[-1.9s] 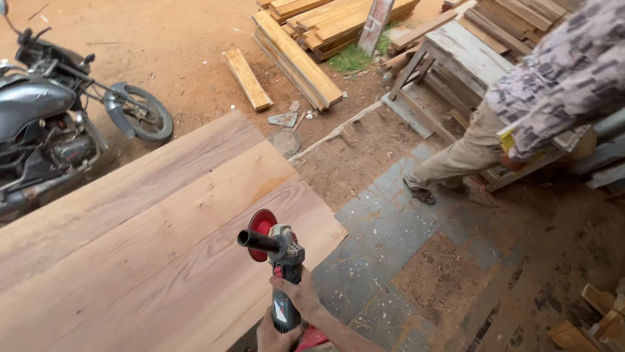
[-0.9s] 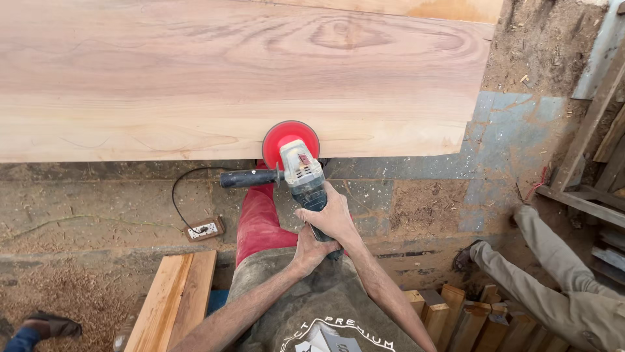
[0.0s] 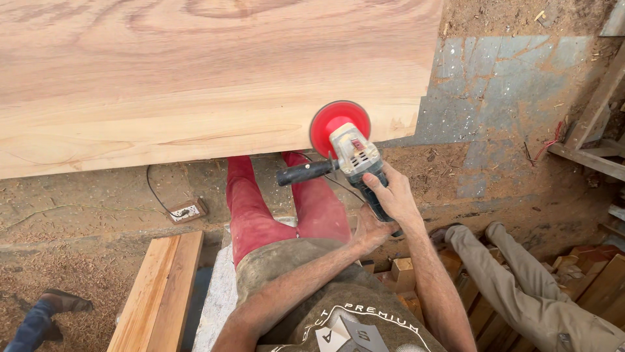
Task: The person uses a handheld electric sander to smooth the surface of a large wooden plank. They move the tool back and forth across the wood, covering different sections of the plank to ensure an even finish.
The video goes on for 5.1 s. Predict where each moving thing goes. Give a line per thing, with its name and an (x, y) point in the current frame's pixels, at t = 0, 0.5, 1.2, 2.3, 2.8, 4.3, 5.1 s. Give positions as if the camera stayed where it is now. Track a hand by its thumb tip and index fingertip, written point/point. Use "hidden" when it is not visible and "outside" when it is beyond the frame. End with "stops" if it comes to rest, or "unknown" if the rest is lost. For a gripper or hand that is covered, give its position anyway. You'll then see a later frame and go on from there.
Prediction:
electric sander with red disc: (358, 162) (351, 136) (364, 109) (398, 91) (382, 88) (220, 124) (94, 116)
left hand: (405, 220)/(391, 199) (369, 214)/(362, 194) (344, 194)/(339, 168) (373, 78)/(387, 51) (356, 74)/(368, 45) (163, 122)/(177, 92) (37, 127)/(29, 93)
right hand: (367, 174)/(371, 165) (359, 152)/(355, 152) (372, 121)/(346, 120) (403, 100)/(371, 105) (387, 96)/(355, 101) (225, 140)/(230, 141) (98, 130)/(126, 137)

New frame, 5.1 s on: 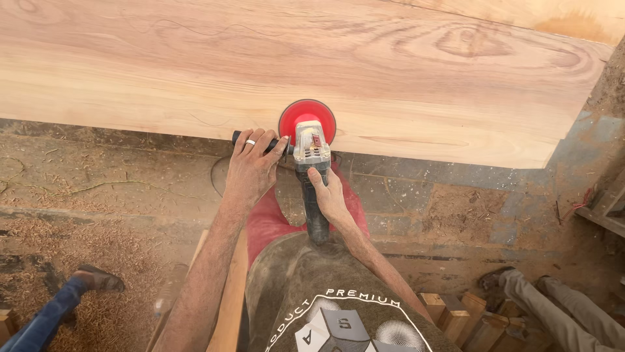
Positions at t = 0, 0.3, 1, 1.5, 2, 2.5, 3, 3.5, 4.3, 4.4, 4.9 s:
electric sander with red disc: (311, 159) (269, 149) (231, 146) (254, 144) (139, 147) (61, 154) (88, 118) (26, 147) (28, 166) (27, 168) (123, 161)
left hand: (273, 161)/(285, 138) (227, 155)/(235, 132) (203, 165)/(193, 148) (203, 159)/(198, 140) (94, 174)/(79, 156) (25, 182)/(11, 171) (59, 154)/(49, 141) (28, 171)/(14, 161) (15, 195)/(2, 184) (12, 196)/outside (98, 188)/(88, 172)
right hand: (313, 170)/(310, 173) (269, 158)/(275, 161) (233, 155)/(255, 147) (275, 151)/(291, 158) (163, 150)/(194, 158) (85, 146)/(119, 160) (116, 109)/(142, 125) (19, 143)/(63, 156) (33, 169)/(76, 169) (28, 171)/(73, 166) (125, 171)/(159, 159)

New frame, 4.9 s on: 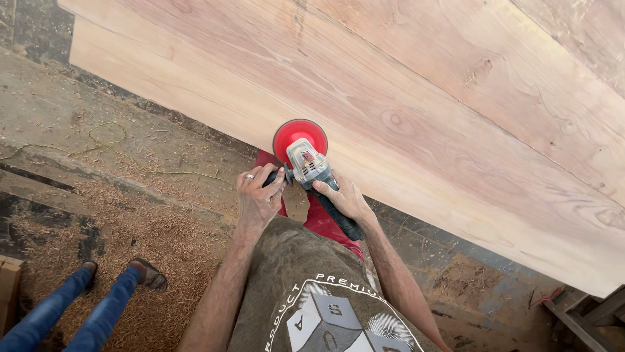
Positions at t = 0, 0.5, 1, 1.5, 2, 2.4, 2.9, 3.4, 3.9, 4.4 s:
electric sander with red disc: (311, 171) (401, 204) (419, 206) (447, 230) (490, 244) (512, 235) (340, 142) outside (197, 52) (338, 124)
left hand: (281, 186)/(284, 171) (377, 215)/(387, 202) (397, 211)/(408, 199) (432, 234)/(440, 225) (483, 247)/(487, 243) (496, 235)/(512, 224) (307, 160)/(307, 145) (42, 7)/outside (157, 72)/(153, 52) (303, 141)/(304, 125)
right hand: (314, 183)/(321, 175) (403, 218)/(399, 207) (416, 216)/(405, 215) (447, 240)/(436, 229) (488, 253)/(475, 245) (507, 238)/(485, 236) (348, 150)/(347, 152) outside/(120, 22) (196, 56)/(225, 83) (345, 134)/(346, 139)

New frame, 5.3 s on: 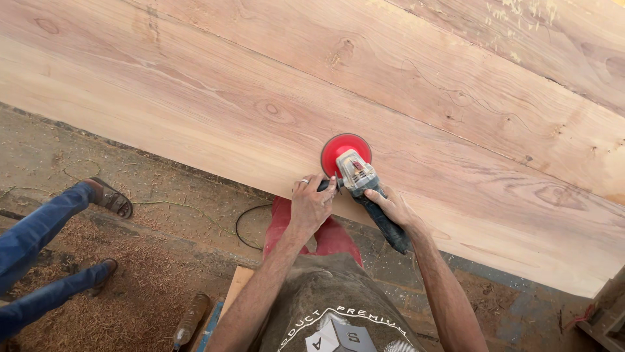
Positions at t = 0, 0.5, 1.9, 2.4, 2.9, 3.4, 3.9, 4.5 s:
electric sander with red disc: (360, 182) (370, 189) (591, 285) (613, 263) (579, 254) (528, 241) (487, 223) (438, 190)
left hand: (334, 192)/(336, 178) (343, 193)/(352, 180) (579, 271)/(593, 269) (611, 241)/(624, 243) (568, 234)/(590, 237) (511, 222)/(535, 222) (464, 206)/(485, 201) (418, 175)/(436, 168)
right hand: (369, 191)/(369, 193) (376, 199)/(368, 205) (593, 292)/(563, 284) (622, 275)/(582, 259) (582, 265)/(545, 254) (533, 251)/(499, 243) (492, 232)/(460, 230) (439, 198)/(412, 202)

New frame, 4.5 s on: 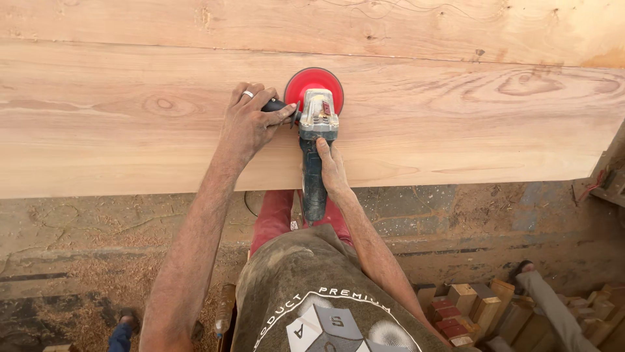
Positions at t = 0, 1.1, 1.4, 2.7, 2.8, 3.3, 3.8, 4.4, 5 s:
electric sander with red disc: (317, 128) (72, 136) outside outside outside (106, 108) outside outside outside
left hand: (283, 123)/(295, 108) (32, 155)/(13, 135) outside outside outside (81, 144)/(59, 115) outside outside outside
right hand: (324, 136)/(308, 149) (85, 143)/(117, 155) outside outside outside/(1, 121) (124, 109)/(161, 127) outside outside outside/(34, 135)

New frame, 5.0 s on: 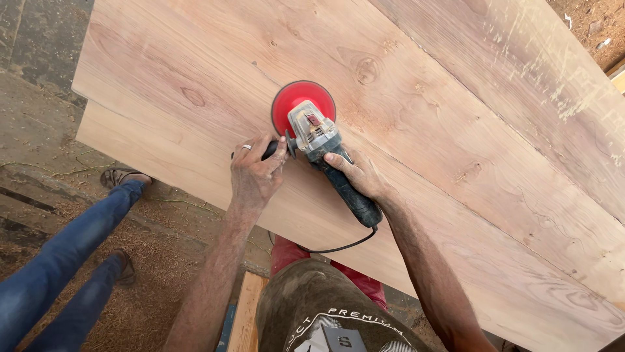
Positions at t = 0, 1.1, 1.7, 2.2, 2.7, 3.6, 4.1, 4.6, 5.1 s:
electric sander with red disc: (318, 143) (486, 191) (443, 180) (464, 217) (517, 257) (476, 169) (521, 205) (539, 234) (541, 232)
left hand: (279, 158)/(286, 140) (463, 197)/(477, 185) (425, 178)/(433, 173) (445, 224)/(454, 217) (508, 263)/(519, 254) (458, 171)/(461, 166) (507, 212)/(517, 207) (526, 242)/(537, 235) (529, 231)/(543, 224)
right hand: (328, 155)/(326, 150) (490, 200)/(474, 200) (442, 196)/(426, 193) (472, 230)/(457, 219) (517, 266)/(498, 261) (490, 187)/(463, 183) (527, 217)/(505, 210) (542, 246)/(525, 240) (540, 240)/(517, 241)

